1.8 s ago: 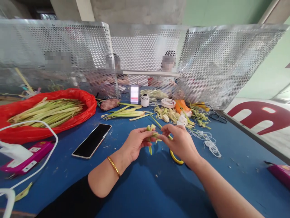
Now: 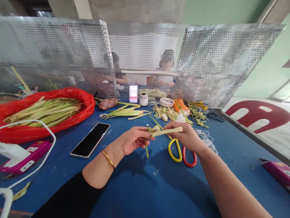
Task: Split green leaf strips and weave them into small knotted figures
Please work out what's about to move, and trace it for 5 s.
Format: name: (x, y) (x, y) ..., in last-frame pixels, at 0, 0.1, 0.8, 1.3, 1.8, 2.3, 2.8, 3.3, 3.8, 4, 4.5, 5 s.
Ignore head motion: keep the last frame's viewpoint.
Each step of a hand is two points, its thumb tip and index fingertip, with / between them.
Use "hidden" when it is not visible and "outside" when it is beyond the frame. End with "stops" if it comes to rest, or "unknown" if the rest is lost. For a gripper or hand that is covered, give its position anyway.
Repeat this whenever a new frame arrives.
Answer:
knotted green leaf strip figure: (152, 133) (153, 134) (155, 132) (157, 136) stops
left hand: (153, 135)/(155, 134) (153, 135)/(155, 136) (157, 134)/(156, 133) (157, 136)/(155, 133) (158, 139)/(155, 135) (159, 137)/(153, 135) (159, 137)/(155, 133) (157, 135)/(153, 131) (158, 137)/(154, 132) stops
right hand: (167, 132)/(164, 134) (165, 131)/(164, 134) (160, 134)/(162, 138) (165, 124)/(163, 129) (163, 127)/(159, 126) (160, 129)/(158, 135) (161, 128)/(160, 126) (160, 131)/(156, 130) (159, 132)/(159, 134) (158, 133)/(158, 134) (158, 133)/(158, 136) (158, 133)/(159, 134)

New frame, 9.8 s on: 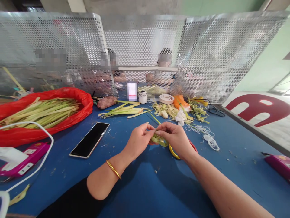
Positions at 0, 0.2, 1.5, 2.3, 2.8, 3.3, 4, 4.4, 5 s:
knotted green leaf strip figure: (157, 138) (157, 139) (162, 148) (160, 149) (161, 143) (163, 148) (165, 151) (169, 153) (154, 141)
left hand: (156, 130)/(156, 132) (155, 131)/(155, 132) (168, 139)/(163, 149) (167, 144)/(165, 149) (161, 139)/(160, 137) (162, 148)/(164, 149) (171, 139)/(166, 154) (179, 155)/(182, 163) (159, 129)/(165, 139)
right hand: (156, 131)/(157, 132) (156, 132)/(157, 132) (157, 129)/(160, 133) (160, 136)/(163, 133) (160, 128)/(161, 123) (163, 125)/(163, 123) (167, 121)/(167, 120) (161, 125)/(160, 124) (160, 130)/(155, 128)

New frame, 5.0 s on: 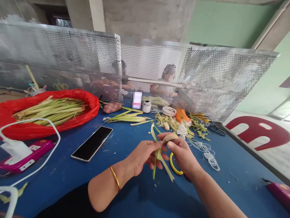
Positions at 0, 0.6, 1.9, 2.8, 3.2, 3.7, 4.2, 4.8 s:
knotted green leaf strip figure: (158, 151) (165, 150) (165, 149) (157, 136) (152, 134) (161, 148) (165, 155) (156, 140)
left hand: (164, 140)/(168, 150) (168, 145)/(169, 154) (163, 152)/(169, 156) (162, 141)/(164, 138) (155, 135)/(158, 132) (164, 141)/(165, 153) (167, 153)/(171, 160) (163, 144)/(158, 145)
right hand: (165, 141)/(160, 139) (172, 131)/(169, 136) (162, 139)/(160, 146) (152, 148)/(150, 154) (147, 161)/(149, 171) (162, 140)/(160, 145) (166, 136)/(166, 142) (162, 148)/(164, 154)

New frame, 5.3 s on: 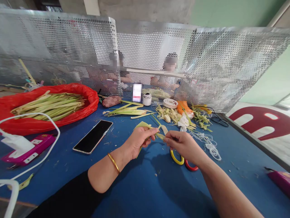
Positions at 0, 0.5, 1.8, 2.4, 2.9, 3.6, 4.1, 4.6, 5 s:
knotted green leaf strip figure: (157, 133) (155, 132) (152, 141) (158, 141) (158, 139) (157, 143) (156, 140) (150, 135) (151, 135)
left hand: (159, 128)/(159, 134) (161, 133)/(158, 136) (158, 141)/(158, 149) (165, 142)/(166, 155) (158, 136)/(160, 142) (159, 144)/(161, 152) (158, 136)/(156, 142) (153, 131)/(152, 136) (152, 129)/(151, 136)
right hand: (164, 139)/(167, 146) (160, 132)/(159, 140) (151, 125)/(154, 135) (149, 130)/(153, 133) (154, 125)/(157, 130) (151, 128)/(154, 132) (153, 124)/(152, 129) (151, 136)/(152, 134) (151, 135)/(152, 134)

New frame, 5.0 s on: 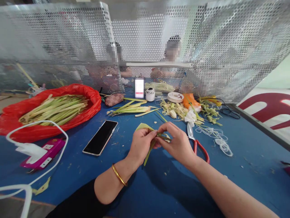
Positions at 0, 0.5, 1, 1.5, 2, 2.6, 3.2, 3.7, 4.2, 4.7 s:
knotted green leaf strip figure: (158, 136) (158, 137) (154, 127) (153, 128) (157, 129) (152, 129) (154, 131) (153, 131) (163, 142) (164, 147)
left hand: (158, 130)/(158, 137) (158, 131)/(157, 137) (156, 125)/(156, 127) (156, 128)/(154, 126) (155, 127)/(158, 128) (158, 128)/(154, 131) (155, 123)/(158, 131) (161, 131)/(157, 132) (167, 142)/(166, 146) (170, 145)/(169, 151)
right hand: (158, 136)/(159, 135) (160, 138)/(160, 136) (153, 135)/(152, 143) (155, 138)/(157, 148) (164, 130)/(160, 131) (163, 135)/(161, 139) (158, 136)/(161, 143) (158, 134)/(160, 143) (161, 129)/(162, 135) (156, 138)/(159, 142)

